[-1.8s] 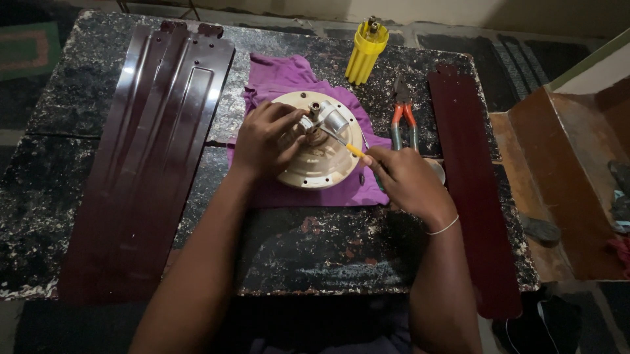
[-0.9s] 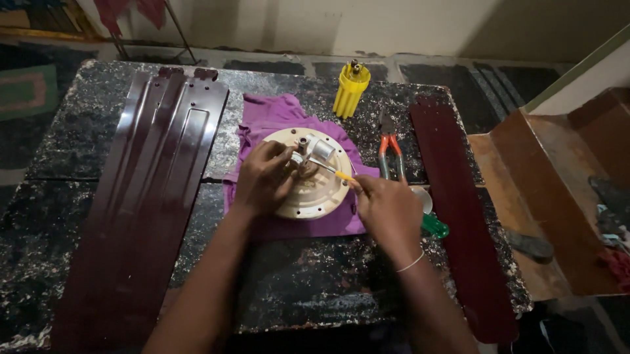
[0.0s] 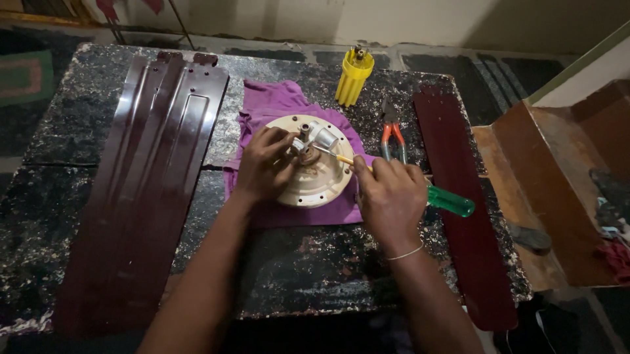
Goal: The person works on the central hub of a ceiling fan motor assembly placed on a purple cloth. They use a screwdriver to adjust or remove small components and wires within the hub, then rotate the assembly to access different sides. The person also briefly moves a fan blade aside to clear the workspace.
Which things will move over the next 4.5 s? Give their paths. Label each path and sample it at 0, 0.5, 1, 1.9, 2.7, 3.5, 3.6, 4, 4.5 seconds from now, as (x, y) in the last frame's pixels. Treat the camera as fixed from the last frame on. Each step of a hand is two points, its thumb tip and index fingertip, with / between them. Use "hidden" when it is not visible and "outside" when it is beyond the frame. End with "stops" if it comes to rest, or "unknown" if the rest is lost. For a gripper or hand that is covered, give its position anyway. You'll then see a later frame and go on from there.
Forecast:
green-handled screwdriver with yellow shaft: (388, 177) (381, 185) (386, 182) (383, 183) (383, 182) (377, 194) (369, 198) (377, 192) (370, 195)
right hand: (361, 165)/(358, 158) (358, 182)/(352, 160) (357, 183)/(353, 160) (353, 177)/(350, 156) (349, 173)/(349, 154) (350, 186)/(346, 158) (339, 194)/(344, 161) (345, 182)/(341, 158) (358, 175)/(355, 149)

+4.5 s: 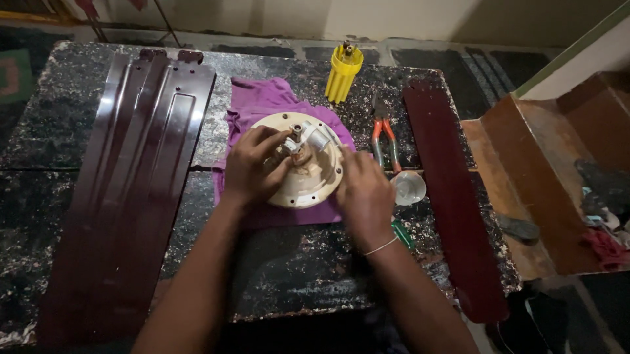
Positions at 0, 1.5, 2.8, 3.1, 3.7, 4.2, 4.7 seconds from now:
right hand: (349, 173)/(346, 146) (333, 181)/(329, 163) (330, 181)/(328, 160) (332, 180)/(328, 158) (330, 175)/(324, 148) (336, 168)/(335, 149) (327, 179)/(325, 157)

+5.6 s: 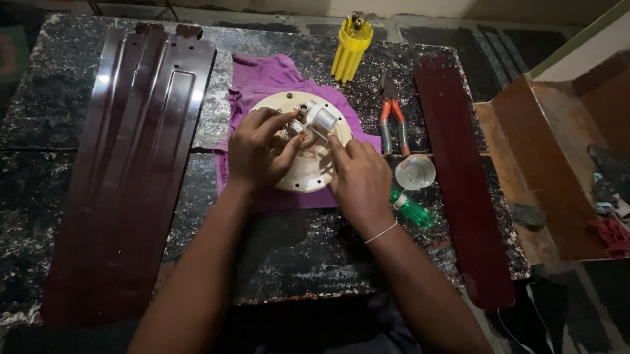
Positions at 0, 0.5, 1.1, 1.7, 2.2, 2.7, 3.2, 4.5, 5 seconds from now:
green-handled screwdriver with yellow shaft: (370, 175) (376, 171) (376, 174) (373, 173) (375, 175) (384, 173) (391, 172) (392, 187) (392, 187)
right hand: (330, 165)/(331, 136) (332, 160)/(330, 133) (336, 161)/(333, 136) (334, 157)/(332, 133) (332, 158)/(331, 136) (354, 139)/(354, 123) (372, 143)/(363, 135) (308, 140)/(310, 130) (309, 134)/(309, 128)

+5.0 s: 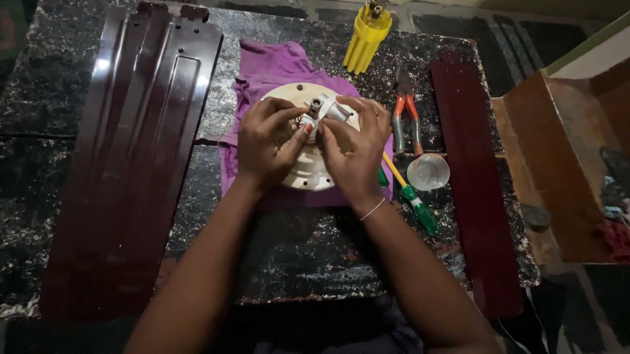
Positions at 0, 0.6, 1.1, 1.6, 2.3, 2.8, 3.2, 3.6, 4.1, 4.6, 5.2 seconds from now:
left hand: (306, 130)/(302, 114) (304, 128)/(300, 115) (314, 137)/(299, 112) (313, 136)/(300, 112) (310, 136)/(301, 113) (310, 136)/(302, 112) (309, 136)/(301, 113) (309, 135)/(301, 114) (310, 136)/(301, 113) (311, 137)/(302, 113) (284, 114)/(283, 106)

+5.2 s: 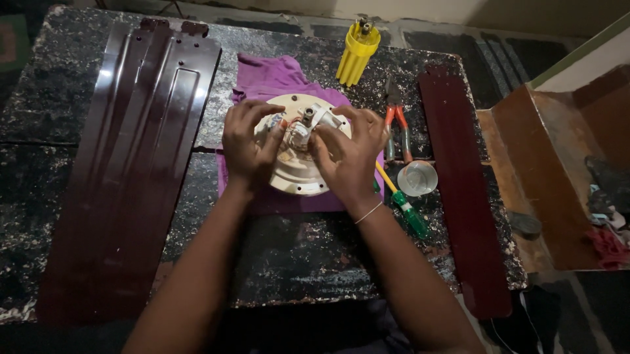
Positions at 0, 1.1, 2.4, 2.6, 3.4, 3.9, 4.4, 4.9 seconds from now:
left hand: (280, 123)/(279, 115) (296, 136)/(290, 122) (299, 140)/(293, 128) (298, 139)/(293, 127) (290, 133)/(287, 130) (300, 144)/(291, 128) stops
right hand: (316, 143)/(319, 136) (312, 138)/(316, 129) (316, 138)/(317, 133) (315, 138)/(316, 134) (312, 142)/(316, 136) (312, 151)/(315, 142) (310, 146)/(307, 136) (332, 139)/(338, 129)

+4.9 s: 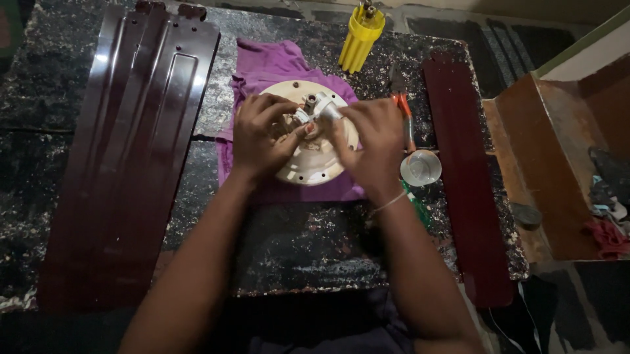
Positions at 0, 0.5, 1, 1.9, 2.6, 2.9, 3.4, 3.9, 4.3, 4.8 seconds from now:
green-handled screwdriver with yellow shaft: (406, 188) (388, 162) (382, 134) (388, 162) (388, 162) (388, 162) (389, 156) (406, 145) (402, 148) (403, 143)
right hand: (336, 123)/(342, 111) (385, 151)/(383, 150) (371, 123)/(373, 108) (350, 143)/(351, 135) (349, 143)/(352, 139) (352, 142)/(350, 136) (353, 144)/(352, 136) (363, 146)/(354, 123) (354, 137)/(353, 123) (358, 139)/(346, 121)

